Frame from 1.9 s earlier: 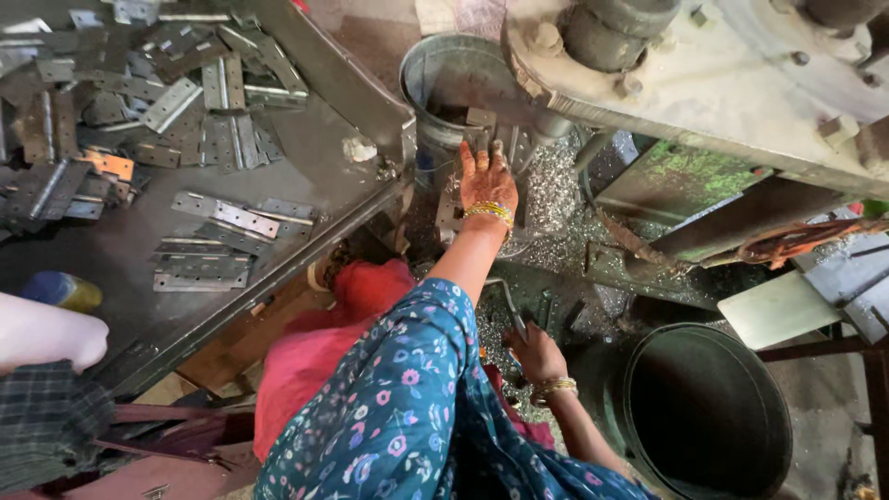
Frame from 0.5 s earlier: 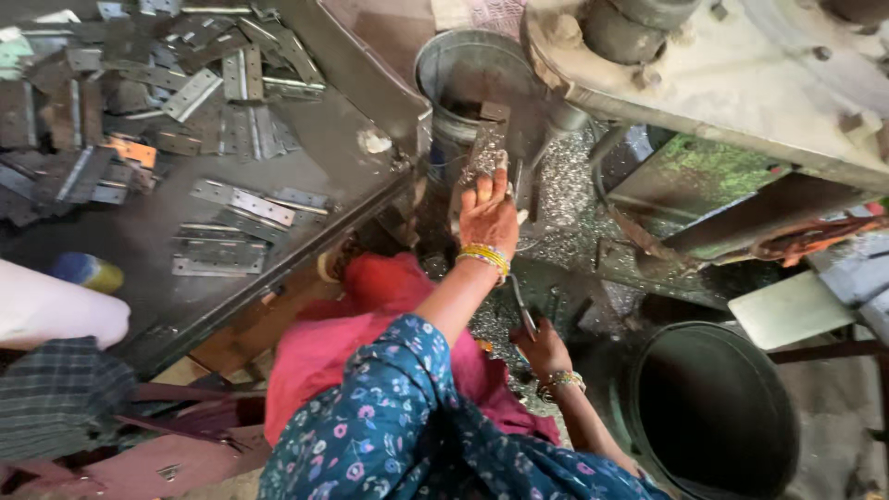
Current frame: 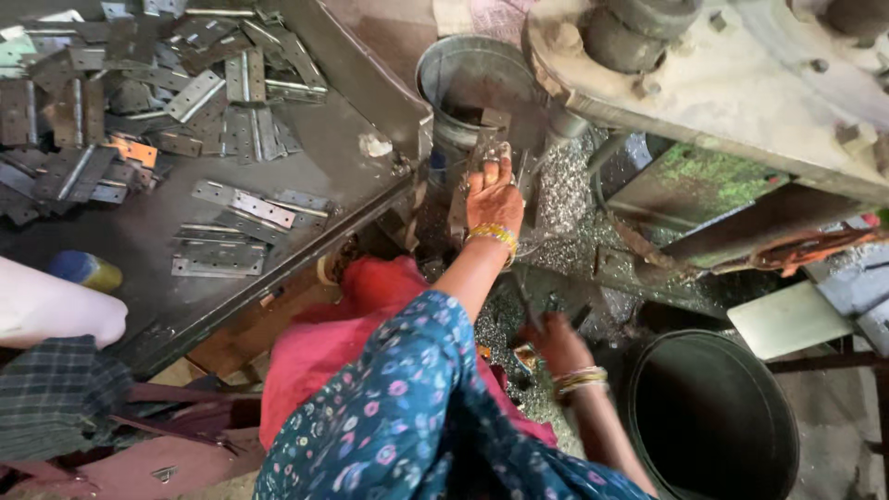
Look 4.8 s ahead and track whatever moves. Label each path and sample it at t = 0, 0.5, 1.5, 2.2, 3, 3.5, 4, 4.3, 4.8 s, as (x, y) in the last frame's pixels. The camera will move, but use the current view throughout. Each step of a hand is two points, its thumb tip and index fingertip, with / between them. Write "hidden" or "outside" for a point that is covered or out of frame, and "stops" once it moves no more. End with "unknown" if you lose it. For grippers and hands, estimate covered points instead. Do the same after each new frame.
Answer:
bent metal lever handle: (528, 306) (535, 305) (537, 302) (531, 309) (523, 310) (519, 310) (517, 311) (538, 287) (539, 289)
steel hinge: (506, 161) (515, 153) (523, 146) (523, 146) (523, 146) (524, 130) hidden hidden hidden
steel hinge: (301, 207) (301, 207) (322, 178) (498, 191) (513, 175) (506, 164) (513, 146) (513, 189) (525, 190)
left hand: (514, 200)/(507, 194) (518, 188)/(509, 173) (318, 194)/(300, 174) (508, 209)/(498, 199) (511, 203)/(505, 186) (516, 185)/(512, 165) (515, 186)/(509, 166) (520, 224)/(505, 197) (522, 205)/(512, 200)
right hand: (522, 326)/(545, 324) (528, 322)/(549, 320) (533, 324)/(554, 322) (522, 324)/(538, 316) (521, 333)/(540, 330) (514, 338)/(533, 335) (509, 339)/(529, 336) (556, 284)/(587, 269) (545, 292)/(575, 279)

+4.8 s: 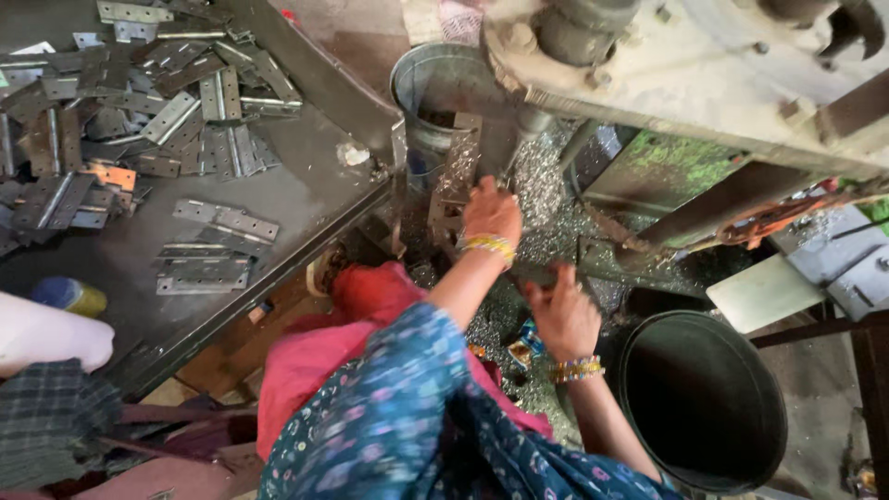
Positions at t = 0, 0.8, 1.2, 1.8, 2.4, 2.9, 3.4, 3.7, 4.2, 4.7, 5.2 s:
bent metal lever handle: (522, 282) (513, 308) (508, 307) (514, 297) (513, 305) (516, 299) (516, 299) (519, 294) (517, 292) (511, 297) (510, 310)
steel hinge: (503, 187) (489, 183) (487, 180) (485, 161) (492, 148) stops
steel hinge: (243, 231) (243, 231) (243, 231) (243, 231) (243, 231) (243, 231) (272, 212) (302, 210) (459, 195) (487, 182) (489, 182)
steel hinge: (197, 211) (197, 211) (197, 211) (197, 211) (197, 211) (197, 211) (209, 202) stops
left hand: (501, 202)/(492, 199) (500, 208)/(489, 202) (499, 212)/(486, 206) (492, 197)/(484, 187) (494, 178)/(483, 158) (334, 229)/(334, 227) (303, 222)/(277, 195) (311, 219)/(295, 197) (434, 196)/(434, 194) (503, 213)/(485, 191) (495, 208)/(482, 182)
right hand: (529, 284)/(557, 269) (505, 324)/(525, 326) (507, 329)/(520, 337) (512, 326)/(526, 328) (514, 323)/(529, 331) (546, 299)/(561, 292) (533, 292)/(544, 283) (520, 307)/(544, 286) (510, 312)/(528, 297) (508, 317)/(528, 319) (509, 329)/(519, 331)

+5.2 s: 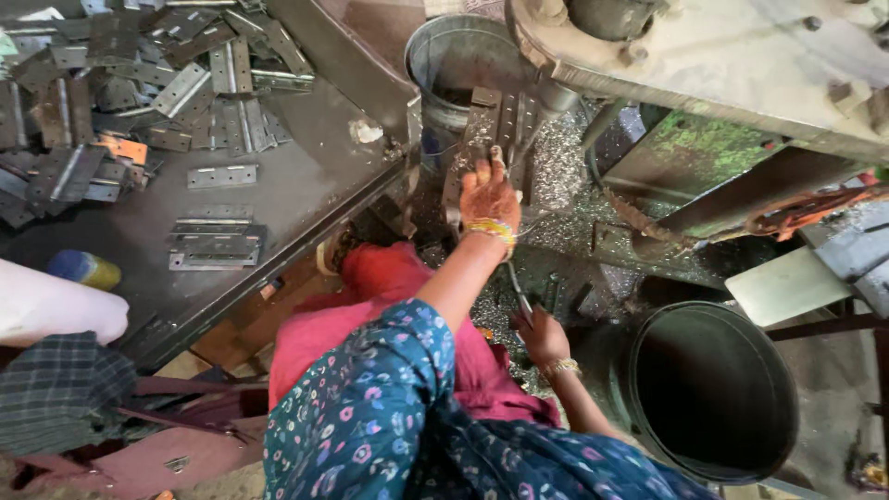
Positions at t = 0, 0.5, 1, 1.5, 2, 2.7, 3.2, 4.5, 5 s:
bent metal lever handle: (521, 296) (520, 291) (528, 283) (526, 276) (538, 282) (519, 295) (522, 296) (533, 280) (533, 280)
steel hinge: (506, 164) (505, 150) (502, 131) (505, 131) (520, 163) (509, 162) (505, 156) (515, 128) (515, 128)
steel hinge: (243, 125) (243, 125) (243, 125) (243, 125) (243, 125) (243, 125) (243, 125) (249, 128) (327, 162)
steel hinge: (214, 126) (214, 126) (214, 126) (214, 126) (214, 126) (214, 126) (214, 126) (214, 126) (283, 148)
left hand: (510, 191)/(497, 163) (510, 180)/(502, 161) (511, 162)/(507, 142) (510, 176)/(504, 150) (518, 191)/(515, 189) (516, 190)/(505, 179) (510, 183)/(503, 174) (335, 151)/(324, 145) (306, 161)/(310, 146)
right hand: (519, 314)/(529, 317) (517, 321)/(527, 316) (523, 315)/(534, 316) (539, 290)/(560, 282) (549, 266)/(568, 255) (516, 312)/(535, 316) (516, 315)/(528, 321) (573, 274)/(588, 268) (568, 263)/(579, 262)

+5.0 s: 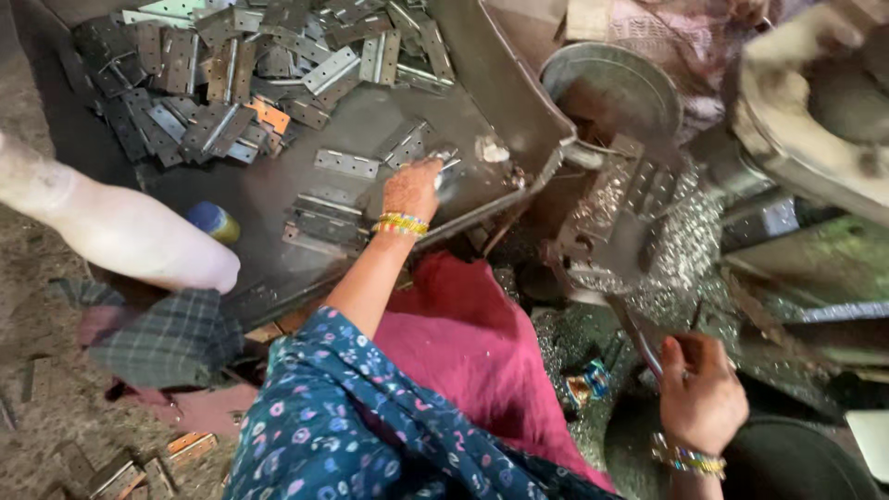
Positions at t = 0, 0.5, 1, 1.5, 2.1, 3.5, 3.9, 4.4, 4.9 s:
bent metal lever handle: (643, 347) (643, 347) (629, 336) (607, 340) (600, 347) (627, 349) (627, 349) (622, 343) (601, 344)
steel hinge: (650, 189) (650, 189) (650, 189) (650, 189) (660, 166) hidden hidden hidden hidden
steel hinge: (439, 167) (618, 205) (611, 204) (616, 210) (618, 204) (637, 180) (663, 249) (622, 233) (617, 209)
left hand: (420, 161)/(428, 148) (591, 226)/(594, 210) (612, 254)/(607, 232) (610, 248)/(602, 230) (617, 228)/(615, 209) (623, 226)/(620, 200) (631, 259)/(640, 246) (617, 257)/(611, 230) (615, 244)/(605, 228)
right hand: (670, 342)/(682, 343) (634, 350)/(645, 352) (609, 346)/(635, 343) (599, 349)/(605, 372) (595, 359)/(593, 369) (635, 350)/(650, 353) (685, 338)/(693, 329) (652, 329)/(656, 329) (617, 351)/(613, 379)

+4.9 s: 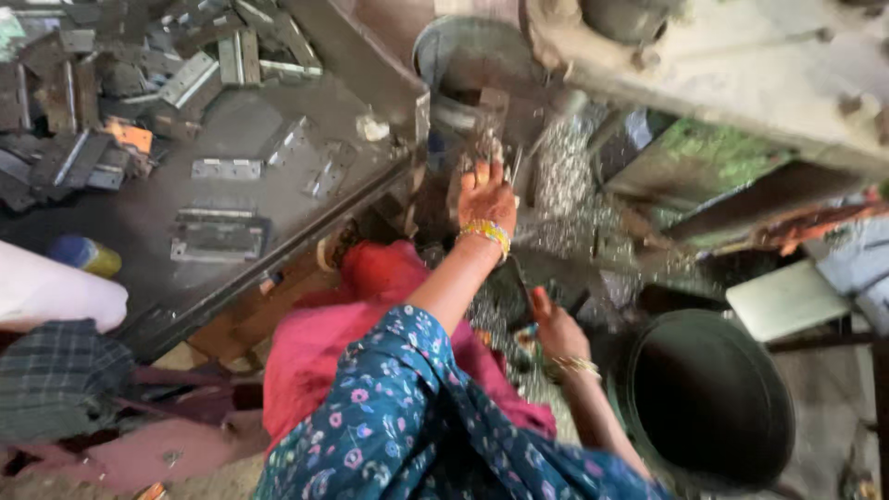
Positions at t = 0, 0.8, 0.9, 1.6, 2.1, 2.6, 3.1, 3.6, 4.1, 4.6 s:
bent metal lever handle: (528, 292) (518, 287) (523, 277) (518, 296) (540, 286) (540, 286) (535, 290) (525, 269) (528, 279) (519, 288)
steel hinge: (503, 161) (512, 156) (512, 151) (524, 127) (523, 129) (523, 129) (523, 129) (523, 129) (524, 110) hidden
steel hinge: (328, 169) (328, 169) (328, 169) (328, 169) (328, 165) (319, 175) (411, 163) (496, 165) (501, 150) (506, 135)
steel hinge: (288, 143) (288, 143) (288, 143) (288, 143) (288, 143) (268, 125) (270, 137) stops
left hand: (514, 196)/(503, 183) (506, 185)/(502, 176) (506, 182)/(501, 172) (506, 158)/(496, 134) (356, 165)/(339, 149) (326, 155)/(299, 133) (408, 186)/(413, 177) (517, 208)/(505, 191) (509, 187)/(502, 173) (514, 173)/(508, 157)
right hand: (541, 293)/(546, 320) (521, 305)/(533, 323) (533, 294)/(538, 317) (517, 318)/(528, 327) (570, 273)/(590, 267) (572, 275)/(584, 272) (552, 278)/(563, 278) (534, 287)/(550, 290) (525, 309)/(540, 316) (523, 323)/(527, 323)

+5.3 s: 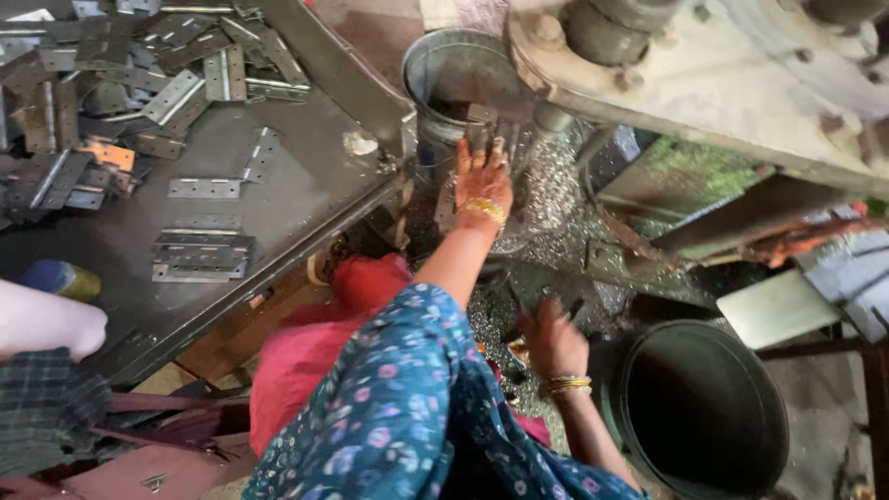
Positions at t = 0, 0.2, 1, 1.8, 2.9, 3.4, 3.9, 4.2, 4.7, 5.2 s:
steel hinge: (496, 142) (487, 203) (499, 190) (498, 176) (499, 152) (511, 149) (513, 146) (516, 146) (515, 147) (509, 147)
left hand: (501, 182)/(500, 160) (502, 229)/(500, 203) (506, 225)/(496, 219) (499, 215)/(494, 207) (501, 181)/(496, 162) (503, 172)/(496, 154) (507, 165)/(500, 151) (502, 171)/(498, 166) stops
right hand: (524, 315)/(546, 313) (556, 273)/(575, 257) (547, 278)/(561, 276) (511, 322)/(522, 329) (509, 324)/(520, 337) (513, 322)/(530, 336) (517, 323)/(532, 328) (518, 320)/(535, 328) (515, 319)/(532, 327) (511, 326)/(528, 333)

